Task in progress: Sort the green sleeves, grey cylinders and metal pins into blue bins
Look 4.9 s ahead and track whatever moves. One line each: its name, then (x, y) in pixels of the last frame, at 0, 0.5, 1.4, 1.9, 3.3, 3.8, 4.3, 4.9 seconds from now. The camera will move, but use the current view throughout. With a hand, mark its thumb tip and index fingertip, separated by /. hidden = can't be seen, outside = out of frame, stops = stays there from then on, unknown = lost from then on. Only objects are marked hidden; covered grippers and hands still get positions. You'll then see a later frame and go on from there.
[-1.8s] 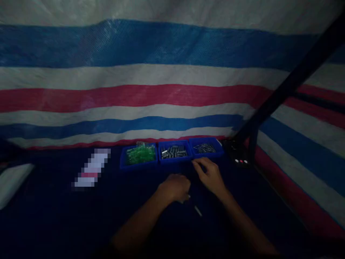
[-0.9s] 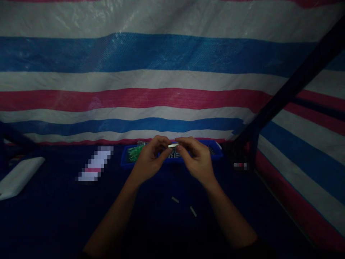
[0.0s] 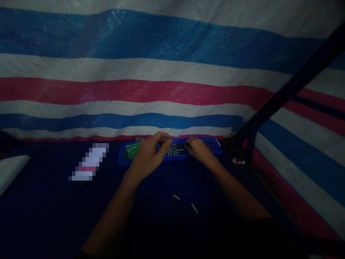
small grey cylinder: hidden hidden hidden (178, 172) (175, 146) hidden hidden hidden
small grey cylinder: (195, 208) (195, 208) (195, 208) (195, 208) (195, 208) (195, 208) (195, 208) (190, 199)
left hand: (172, 141)/(172, 140) (170, 144)/(172, 142) (179, 180)/(180, 177) (178, 173)/(180, 175) (189, 205)/(199, 205) (193, 207)/(198, 208) (190, 209)/(196, 206) (185, 199)/(191, 198)
right hand: (186, 145)/(184, 146) (185, 145)/(184, 147) (181, 171)/(178, 168) (180, 174)/(184, 184) (175, 146)/(174, 145) (181, 147)/(177, 146) (170, 147)/(168, 145) (172, 149)/(167, 150)

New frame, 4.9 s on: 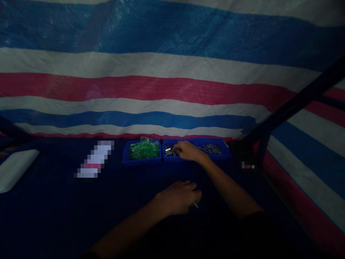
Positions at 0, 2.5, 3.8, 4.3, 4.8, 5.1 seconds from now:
small grey cylinder: (196, 205) hidden (194, 152) hidden hidden hidden
right hand: (177, 150)/(172, 151) (193, 166)/(190, 156) (194, 152)/(193, 149) (206, 151)/(202, 149) (191, 162)/(198, 147) (194, 160)/(199, 150)

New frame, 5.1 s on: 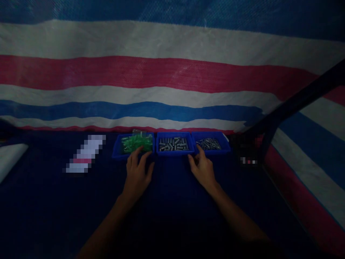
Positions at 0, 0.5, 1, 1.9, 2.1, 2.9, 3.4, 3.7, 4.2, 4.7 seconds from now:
blue plastic bin (pin bin): (211, 144) (211, 144) (208, 149) (210, 150) (210, 152) (207, 157) (211, 153) (206, 154) (207, 155) (209, 155)
blue plastic bin (cylinder bin): (174, 144) (174, 144) (168, 148) (167, 155) (167, 155) (164, 151) stops
bunch of metal pins: (209, 144) (209, 144) (206, 149) (209, 150) (207, 152) (207, 158) (205, 158) (204, 159) (201, 159) hidden
bunch of grey cylinders: (173, 144) (173, 144) (169, 148) (166, 156) (166, 157) (164, 151) stops
left hand: (151, 162)/(151, 153) (181, 168)/(183, 152) (172, 161)/(169, 156) (168, 174)/(161, 173) (168, 174)/(163, 172) (207, 169)/(197, 152) (197, 150)/(192, 141) (191, 149)/(193, 143) (189, 146)/(190, 144) (200, 155)/(196, 147)
right hand: (190, 156)/(195, 145) (192, 154)/(196, 150) (200, 161)/(204, 170) (226, 152)/(225, 147) (226, 155)/(225, 150) (222, 162)/(219, 154) (210, 169)/(209, 162) (202, 173)/(200, 171) (211, 168)/(212, 166) (210, 167)/(215, 161)

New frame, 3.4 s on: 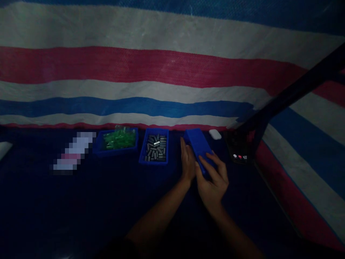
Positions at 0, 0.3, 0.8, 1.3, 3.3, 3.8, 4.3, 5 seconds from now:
blue plastic bin (pin bin): (200, 149) (195, 150) (197, 151) (199, 151) hidden (213, 132) (199, 134) (196, 139)
blue plastic bin (cylinder bin): (155, 147) (155, 147) (155, 147) (155, 147) (155, 147) (155, 147) (156, 147) (160, 158)
bunch of metal pins: (194, 154) (192, 154) (189, 155) hidden (190, 187) stops
bunch of grey cylinders: (156, 148) (156, 148) (156, 148) (156, 148) (156, 148) (156, 148) (156, 148) (160, 159)
left hand: (188, 146)/(184, 138) (183, 146)/(185, 140) (181, 143)/(183, 140) (192, 151)/(188, 143) (212, 152)/(210, 140) (212, 176)/(217, 165) (156, 160)/(149, 149) (144, 169)/(139, 150)
right hand: (199, 165)/(199, 158) (192, 169)/(190, 167) (201, 164)/(202, 162) (200, 163)/(205, 157) unknown

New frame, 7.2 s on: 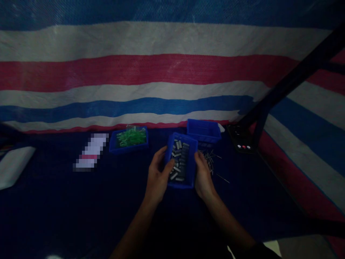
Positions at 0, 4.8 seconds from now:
blue plastic bin (cylinder bin): (181, 160) (171, 159)

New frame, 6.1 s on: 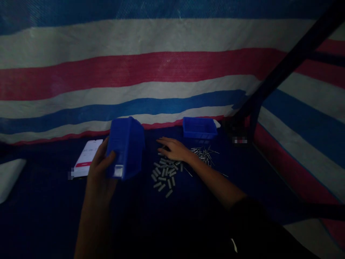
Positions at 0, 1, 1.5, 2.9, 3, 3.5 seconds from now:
blue plastic bin (cylinder bin): (126, 147) (158, 127) (160, 127) (165, 134) (165, 134) (169, 132)
right hand: (159, 149)/(157, 140) (167, 132)/(164, 133) (167, 135)/(162, 132) (179, 139)/(180, 131) (181, 139)/(182, 131) (183, 139)/(185, 131)

